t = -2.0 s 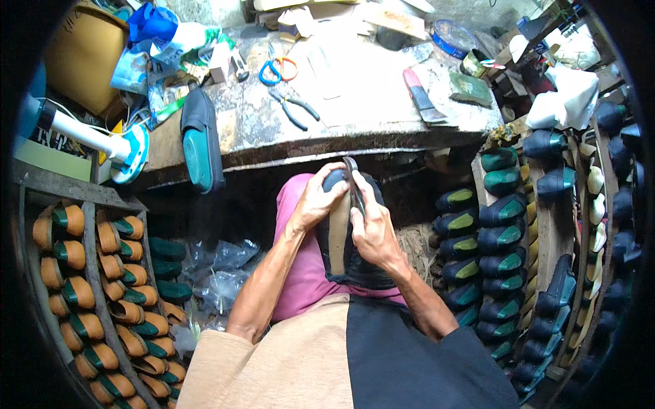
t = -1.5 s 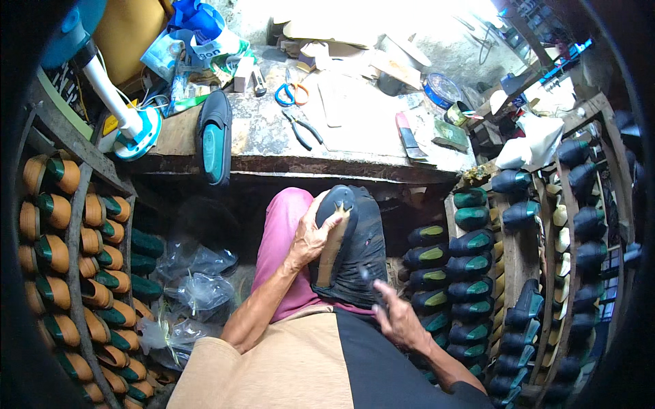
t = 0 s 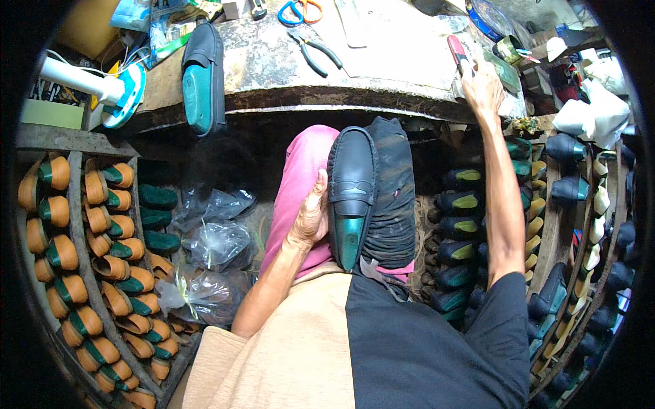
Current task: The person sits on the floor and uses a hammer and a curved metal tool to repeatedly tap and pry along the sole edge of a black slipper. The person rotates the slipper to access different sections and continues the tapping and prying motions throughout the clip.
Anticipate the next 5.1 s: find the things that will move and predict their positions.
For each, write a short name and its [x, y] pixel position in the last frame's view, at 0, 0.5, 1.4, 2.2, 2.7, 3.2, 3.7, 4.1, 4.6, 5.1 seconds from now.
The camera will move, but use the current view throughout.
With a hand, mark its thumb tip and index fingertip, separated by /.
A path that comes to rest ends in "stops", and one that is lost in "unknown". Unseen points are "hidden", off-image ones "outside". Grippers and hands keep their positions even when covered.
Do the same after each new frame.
black loafer on a green last: [352, 196] [349, 197] [351, 199] [345, 201] [340, 180] [338, 179] [366, 201] [363, 202] [363, 195] [360, 184]
curved metal lasting pincers: [383, 278] [383, 278] [383, 278] [383, 278] [381, 272] [393, 270] [406, 222] [379, 219] [370, 203] [379, 200]
left hand: [317, 172]/[348, 169] [340, 185]/[354, 177] [349, 138]/[362, 143] [317, 190]/[341, 188] [317, 162]/[335, 161] [335, 172]/[340, 157] [363, 208]/[353, 166] [359, 211]/[353, 172] [366, 207]/[353, 169] [367, 207]/[327, 167]
right hand: [466, 62]/[476, 58] [387, 173]/[387, 158] [374, 145]/[367, 153] [399, 196]/[400, 187] [383, 283]/[396, 270] [396, 278]/[397, 283] [413, 241]/[427, 242] [392, 233]/[387, 239] [401, 217]/[415, 216] [401, 214]/[409, 208]

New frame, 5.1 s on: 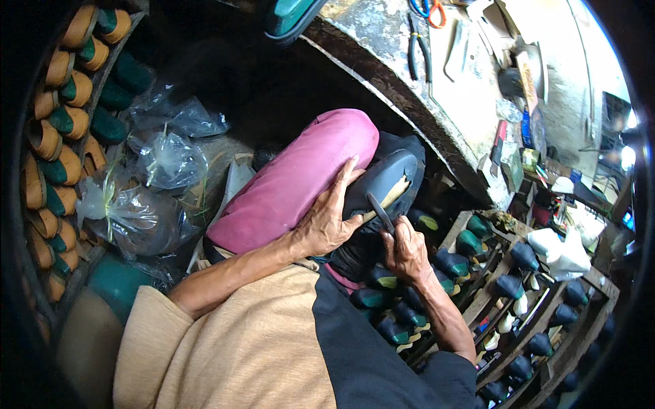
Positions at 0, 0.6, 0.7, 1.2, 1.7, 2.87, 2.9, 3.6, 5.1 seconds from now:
black loafer on a green last: [375, 192] [373, 199] [373, 204] [372, 206] [360, 205] [367, 211] [367, 211] [381, 204] [371, 210]
curved metal lasting pincers: [383, 217] [385, 227] [385, 228] [401, 235] [491, 87] [467, 90] [466, 88] [425, 201] [394, 231]
left hand: [367, 215]/[352, 156] [367, 219]/[370, 166] [374, 202]/[369, 161] [375, 210]/[377, 164] [369, 205]/[369, 161] [373, 217]/[375, 173] [373, 218]/[375, 173] [381, 220]/[389, 176] [376, 215]/[386, 171]
right hand: [382, 234]/[393, 233] [381, 234]/[392, 235] [379, 232]/[390, 234] [392, 241]/[404, 205] [474, 97]/[472, 92] [454, 102]/[460, 98] [454, 101]/[460, 97] [394, 208]/[392, 215] [369, 232]/[367, 239]

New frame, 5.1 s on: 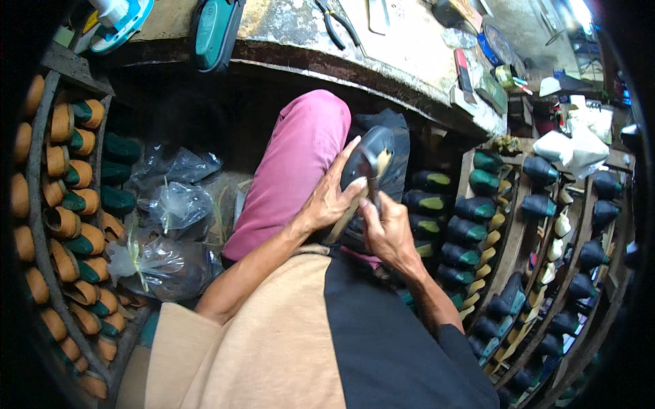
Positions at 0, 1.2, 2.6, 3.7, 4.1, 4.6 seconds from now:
black loafer on a green last: [358, 179] [319, 159] [315, 159] [325, 164] [327, 157] [319, 155]
curved metal lasting pincers: [372, 182] [324, 192] [313, 193] [420, 66] [389, 50] [331, 131]
left hand: [365, 181]/[357, 139] [286, 158]/[284, 134] [287, 171]/[283, 140] [305, 169]/[292, 146] [305, 163]/[292, 139] [306, 164]/[293, 139]
right hand: [361, 198]/[364, 206] [312, 212]/[306, 215] [310, 211]/[315, 211] [399, 77]/[402, 78] [391, 61]/[395, 57] [317, 151]/[317, 153]

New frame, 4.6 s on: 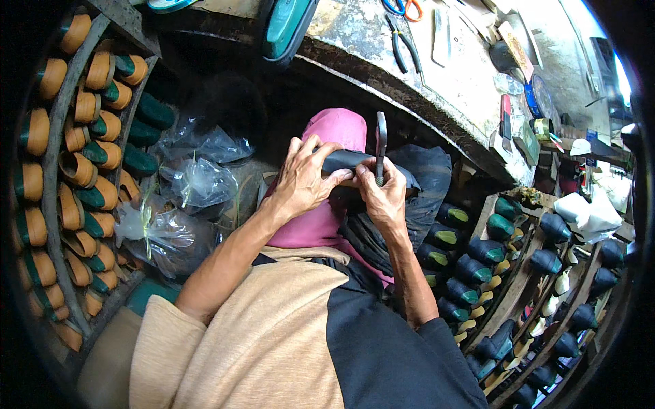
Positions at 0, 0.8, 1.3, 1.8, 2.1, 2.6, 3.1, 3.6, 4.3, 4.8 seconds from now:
black loafer on a green last: [358, 169] [363, 174] [361, 176] [362, 173] [362, 177] [376, 176] [374, 206] [368, 194] [362, 186] [357, 185]
curved metal lasting pincers: [380, 151] [373, 178] [377, 185] [370, 182] [367, 188] [360, 273] [372, 278] stops
left hand: [344, 174]/[337, 148] [341, 174]/[336, 147] [343, 174]/[336, 146] [337, 178]/[336, 148] [335, 179]/[338, 149] [354, 191]/[396, 132] [380, 148]/[396, 152] [350, 155]/[366, 154] [364, 159]/[366, 156] [378, 129]/[371, 152]
right hand: [358, 165]/[358, 167] [358, 184]/[354, 196] [354, 198]/[357, 198] [359, 201]/[364, 196] [351, 203]/[354, 200] [367, 274]/[380, 273] [420, 217]/[408, 224] [403, 149]/[401, 155] [408, 172]/[408, 174] [420, 220]/[422, 218]

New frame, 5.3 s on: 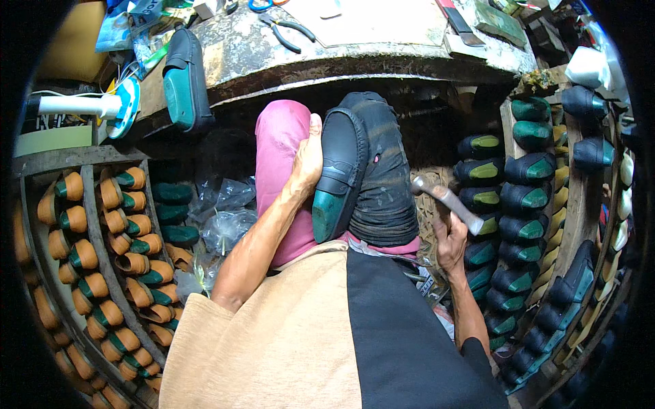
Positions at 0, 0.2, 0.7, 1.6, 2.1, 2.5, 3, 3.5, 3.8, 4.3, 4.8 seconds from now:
wooden-handled cobbler's hammer: [446, 207] [431, 235] [406, 210] [372, 164] [364, 159] [407, 151] [404, 124] [403, 77] [383, 62] [417, 121] [437, 149]
left hand: [310, 114]/[342, 137] [316, 116]/[345, 142] [322, 113]/[350, 134] [357, 195]/[330, 139] [352, 185]/[339, 141] [334, 161]/[338, 145] [346, 173]/[346, 150] [353, 180]/[348, 152] [354, 183]/[349, 155] [345, 180]/[349, 157] [320, 152]/[344, 157]
right hand: [436, 220]/[436, 215] [410, 231]/[418, 225] [394, 212]/[398, 202] [375, 177]/[407, 175] [368, 170]/[402, 169] [407, 169]/[421, 186] [395, 127]/[406, 132] [407, 93]/[427, 114] [389, 74]/[431, 105] [413, 137]/[426, 153] [420, 163]/[416, 179]

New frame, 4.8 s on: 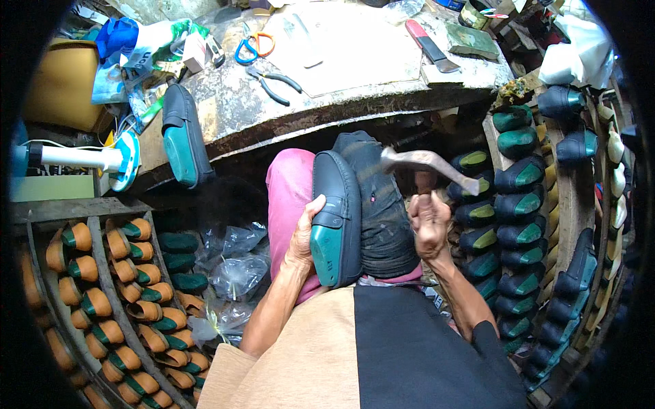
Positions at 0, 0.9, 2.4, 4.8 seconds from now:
black loafer on a green last: [336, 219] [340, 220] [334, 205] [340, 208]
wooden-handled cobbler's hammer: [426, 180] [437, 195] hidden hidden
small dark-handled pliers: [273, 84] [273, 84] [273, 84] [310, 114]
left hand: [318, 198]/[340, 199] [362, 251]/[356, 200] [329, 160]/[318, 140] [338, 165]/[330, 163]
right hand: [411, 197]/[410, 211] [439, 204]/[444, 213] [393, 282]/[401, 262] [332, 124]/[352, 119]

